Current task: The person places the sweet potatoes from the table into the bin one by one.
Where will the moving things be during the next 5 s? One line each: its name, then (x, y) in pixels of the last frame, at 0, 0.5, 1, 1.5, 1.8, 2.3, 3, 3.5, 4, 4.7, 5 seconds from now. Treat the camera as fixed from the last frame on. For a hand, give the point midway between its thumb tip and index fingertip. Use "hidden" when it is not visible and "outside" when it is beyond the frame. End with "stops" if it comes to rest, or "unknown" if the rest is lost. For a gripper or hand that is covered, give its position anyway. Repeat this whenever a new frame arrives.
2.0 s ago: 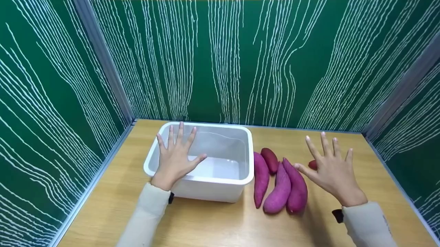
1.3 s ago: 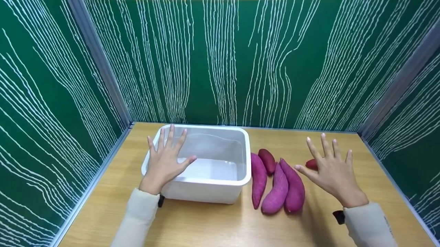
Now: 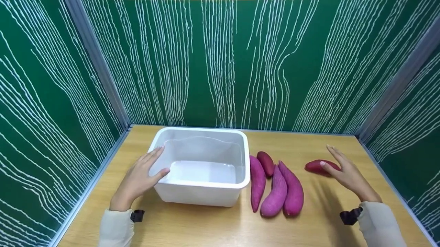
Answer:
small dark red sweet potato: (322, 167) (322, 167) (322, 167) (322, 167) (322, 167) (321, 166) (321, 166) (320, 164) (319, 166) (317, 164) (315, 161)
left hand: (176, 156) (181, 166) (182, 173) (181, 180) stops
right hand: (333, 152) (335, 154) (334, 154) (333, 159) (335, 163) (337, 165) (334, 167) (334, 168) (332, 170) (330, 167) (328, 164)

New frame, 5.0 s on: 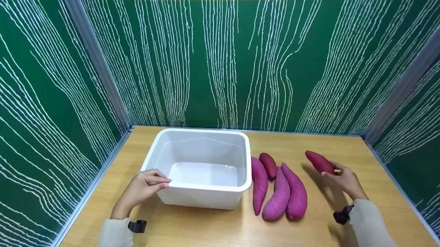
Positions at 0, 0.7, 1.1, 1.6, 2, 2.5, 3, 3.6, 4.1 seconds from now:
small dark red sweet potato: (320, 163) (312, 154) (307, 149) (297, 147) (289, 143) (274, 141) (263, 140) (248, 141) (239, 142)
right hand: (333, 165) (328, 155) (323, 151) (314, 148) (306, 145) (291, 142) (280, 141) (265, 142) (256, 142)

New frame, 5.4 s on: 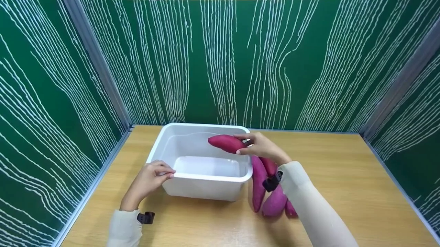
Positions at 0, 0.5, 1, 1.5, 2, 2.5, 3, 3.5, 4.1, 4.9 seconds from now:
small dark red sweet potato: (228, 143) (226, 142) (225, 171) stops
right hand: (243, 143) (241, 142) (241, 142) (246, 142) (255, 142) (269, 144) (288, 152) (299, 165) (307, 177) (306, 184)

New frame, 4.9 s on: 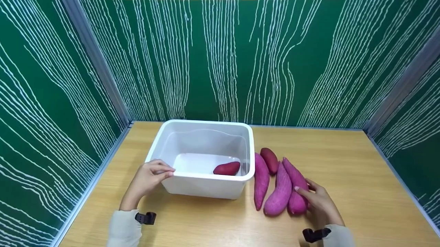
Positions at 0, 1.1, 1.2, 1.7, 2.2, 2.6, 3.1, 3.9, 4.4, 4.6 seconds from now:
large curved magenta sweet potato: (298, 185) (298, 185) (298, 185) (299, 185) (299, 185) (301, 185) (302, 184) (301, 170) (295, 160) (292, 156)
right hand: (309, 182) (309, 185) (309, 186) (310, 185) (311, 186) (313, 186) (314, 185) (313, 171) (307, 160) (304, 156)

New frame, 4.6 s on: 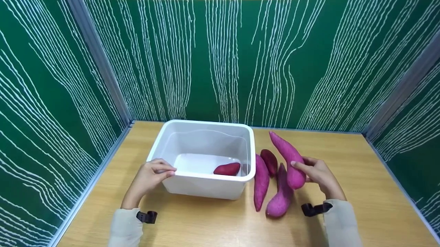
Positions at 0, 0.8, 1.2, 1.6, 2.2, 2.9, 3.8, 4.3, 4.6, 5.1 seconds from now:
large curved magenta sweet potato: (292, 158) (282, 144) (276, 139) (268, 137) (256, 135) (243, 133) (230, 135) (229, 135) (226, 136) (197, 167)
right hand: (304, 158) (294, 144) (287, 139) (278, 135) (266, 132) (252, 132) (239, 135) stops

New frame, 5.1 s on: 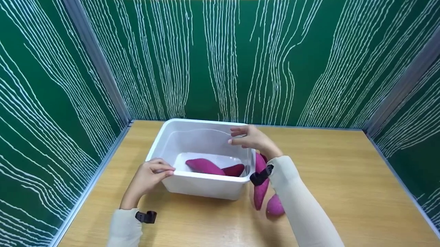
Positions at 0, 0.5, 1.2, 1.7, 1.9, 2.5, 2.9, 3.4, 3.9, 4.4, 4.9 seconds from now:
light purple bulbous sweet potato: (276, 203) (276, 203) (276, 203) (276, 203) (276, 203) (276, 203) (276, 203) (276, 203) (276, 203) (291, 197) (291, 200)
right hand: (238, 135) (238, 136) (247, 134) (260, 138) (265, 141) (280, 154) (291, 162) (297, 173) (295, 181) stops

